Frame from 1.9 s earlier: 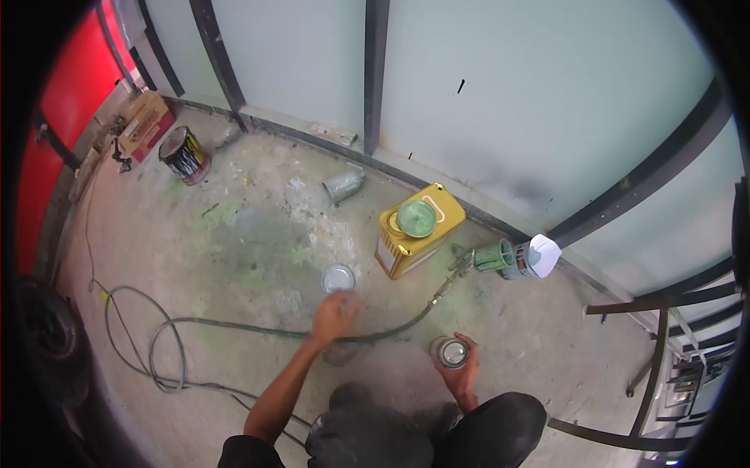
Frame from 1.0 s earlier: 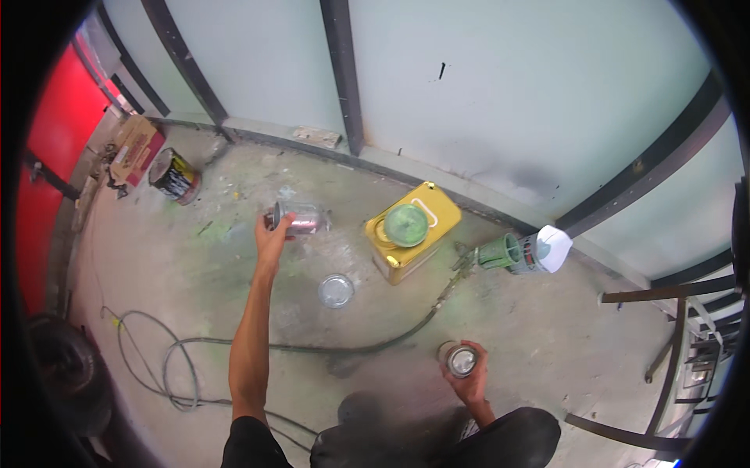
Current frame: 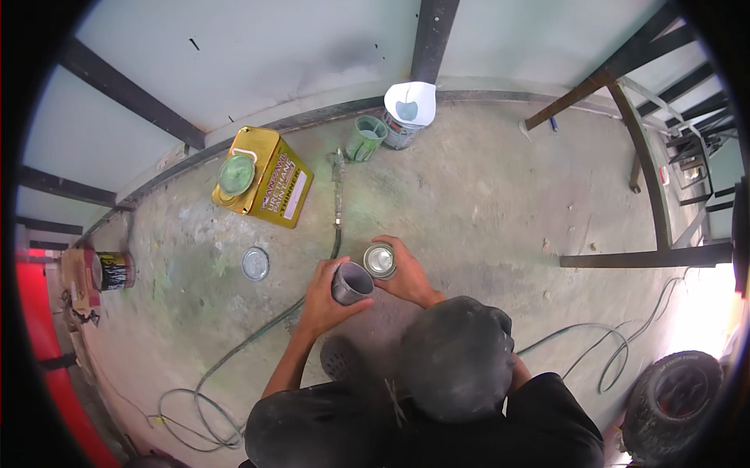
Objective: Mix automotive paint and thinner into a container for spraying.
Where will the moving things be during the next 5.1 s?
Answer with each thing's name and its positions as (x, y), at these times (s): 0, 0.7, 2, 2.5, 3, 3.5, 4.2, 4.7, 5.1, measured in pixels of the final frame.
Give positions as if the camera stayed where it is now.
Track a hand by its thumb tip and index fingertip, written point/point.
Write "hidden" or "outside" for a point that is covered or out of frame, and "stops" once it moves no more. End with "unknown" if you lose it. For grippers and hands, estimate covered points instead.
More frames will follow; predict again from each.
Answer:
small green-labelled metal can: (380, 260) (375, 269) (374, 274) (369, 274) (369, 283) stops
metal spray gun cup: (352, 283) (364, 277) (353, 279) (340, 280) (342, 292) (349, 284) (357, 295) (356, 297) (351, 305)
left hand: (368, 299)/(346, 255) (373, 299)/(351, 255) (364, 303)/(344, 262) (355, 300)/(326, 262) (351, 316)/(335, 272) (359, 309)/(344, 269) (370, 315)/(347, 276) (369, 318)/(347, 281) (369, 316)/(335, 287)
right hand: (370, 278)/(378, 237) (364, 280)/(373, 245) (354, 287)/(367, 252) (359, 294)/(365, 250) (368, 300)/(360, 261) (361, 296)/(361, 261) stops

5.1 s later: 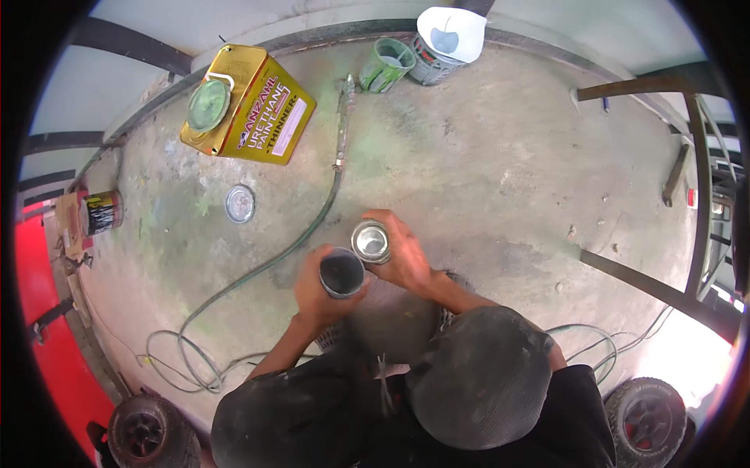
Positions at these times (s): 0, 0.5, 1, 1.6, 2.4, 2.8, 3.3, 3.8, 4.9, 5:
small green-labelled metal can: (371, 241) (370, 246) (369, 250) (371, 247) (371, 247) (370, 249) stops
metal spray gun cup: (341, 273) (352, 275) (335, 277) (351, 276) (339, 277) (353, 280) (347, 277) (331, 254) (337, 266) (346, 271)
left hand: (363, 279)/(327, 242) (360, 283)/(344, 237) (357, 285)/(333, 246) (360, 288)/(348, 242) (358, 289)/(336, 243) (363, 289)/(349, 222) (354, 295)/(357, 230) (347, 283)/(344, 219) (354, 286)/(337, 228) (356, 289)/(345, 231)
right hand: (360, 255)/(368, 214) (359, 262)/(359, 224) (353, 260)/(358, 224) (369, 265)/(359, 228) (364, 261)/(355, 223) (364, 265)/(356, 227) stops

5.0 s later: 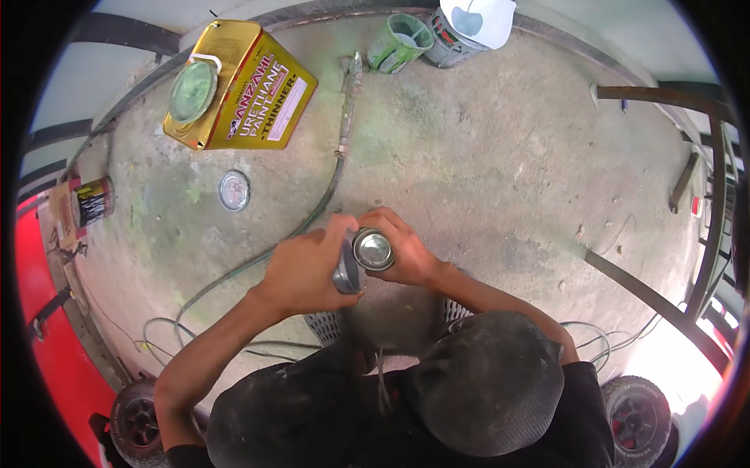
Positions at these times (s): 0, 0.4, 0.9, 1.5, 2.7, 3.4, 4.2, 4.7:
small green-labelled metal can: (373, 249) (373, 255) (373, 257) (377, 247) (392, 228) (386, 230) (377, 240) (371, 246)
metal spray gun cup: (347, 270) (350, 276) (341, 277) (298, 250) (169, 228) stops
round green-stained lid: (192, 91) (192, 91) (192, 91) (192, 91) (209, 87) (216, 75) (352, 220) (351, 224)
left hand: (357, 288)/(347, 226) (358, 293)/(351, 231) (353, 296)/(344, 238) (324, 259)/(287, 226) (220, 79)/(188, 62) (224, 90)/(193, 67) (341, 224)/(340, 210) (341, 220)/(339, 216)
right hand: (365, 262)/(359, 226) (363, 267)/(360, 229) (363, 270)/(360, 232) (364, 263)/(356, 232) (379, 236)/(388, 204) (372, 246)/(378, 203) (358, 260)/(372, 201) (357, 260)/(363, 204)

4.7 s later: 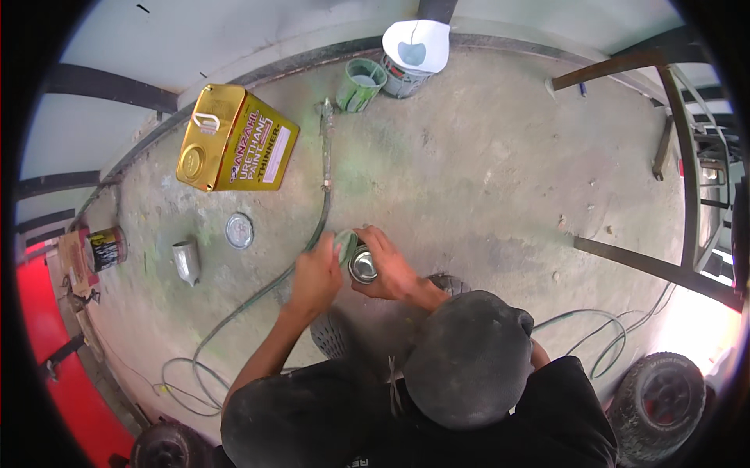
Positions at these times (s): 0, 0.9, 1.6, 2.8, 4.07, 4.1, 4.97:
small green-labelled metal can: (364, 264) (375, 259) (380, 250) (382, 252) (482, 215) (478, 215) (647, 209)
metal spray gun cup: (186, 262) (186, 262) (186, 262) (201, 256) hidden hidden hidden
round green-stained lid: (345, 247) (305, 261) (197, 151) stops
left hand: (335, 243)/(333, 241) (301, 251)/(305, 248) (196, 149)/(178, 141) (213, 261)/(187, 249) (462, 247)/(456, 205) (466, 251)/(457, 206) (628, 240)/(648, 192)
right hand: (355, 279)/(352, 228) (366, 271)/(362, 243) (374, 253)/(371, 230) (378, 272)/(383, 238) (474, 212)/(498, 192) (472, 210)/(495, 190) (651, 194)/(648, 186)

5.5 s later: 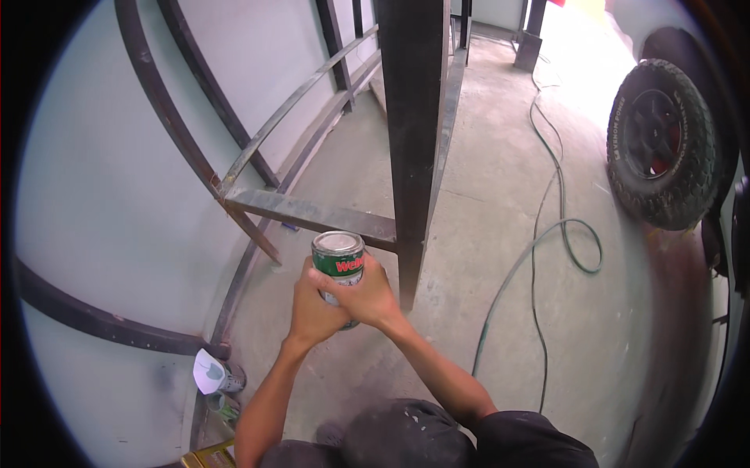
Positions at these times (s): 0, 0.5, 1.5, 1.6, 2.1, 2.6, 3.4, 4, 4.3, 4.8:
small green-labelled metal can: (339, 271) (341, 269) (333, 280) (340, 285) (334, 277) (332, 274) (331, 279) (342, 286) (317, 318) (304, 365)
left hand: (361, 295)/(338, 257) (363, 296)/(340, 260) (287, 54)/(256, 102) (310, 109)/(285, 156) (308, 156)/(290, 210) (331, 205)/(320, 212) (314, 226)/(293, 217) (325, 200)/(293, 133) (325, 322)/(316, 284) (277, 371)/(284, 345)
right hand: (309, 274)/(324, 254) (314, 269)/(325, 253) (306, 267)/(317, 258) (312, 274)/(324, 263) (308, 274)/(324, 249) (299, 265)/(322, 243) (306, 285)/(324, 253) (324, 304)/(339, 265) (313, 342)/(322, 293) (315, 375)/(297, 333)

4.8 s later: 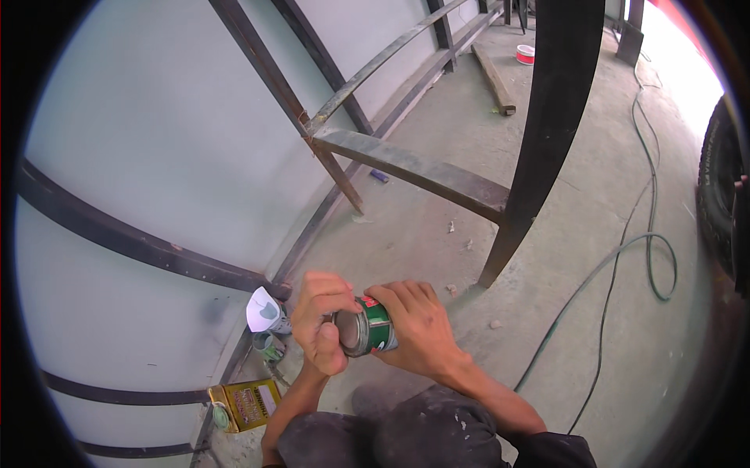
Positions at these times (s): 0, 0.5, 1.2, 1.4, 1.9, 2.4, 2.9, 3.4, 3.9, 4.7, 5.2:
small green-labelled metal can: (368, 326) (374, 329) (391, 320) (383, 319) (383, 331) (379, 326) (370, 304) (380, 307) (373, 333) (374, 354) (353, 375)
left hand: (338, 331)/(352, 301) (382, 332)/(360, 309) (398, 315)/(380, 298) (391, 312)/(377, 297) (393, 320)/(381, 311) (387, 320)/(377, 310) (381, 291)/(370, 283) (305, 293)/(308, 276) (267, 462)/(297, 417) (397, 401)/(409, 393) (371, 462)/(381, 444)
right hand: (375, 338)/(369, 290) (377, 340)/(372, 296) (385, 335)/(395, 298) (382, 335)/(393, 296) (374, 348)/(386, 306) (368, 340)/(382, 305) (363, 327)/(381, 286) (374, 325)/(389, 289) (363, 353)/(378, 311) (368, 374)/(357, 331) (361, 392)/(332, 365)

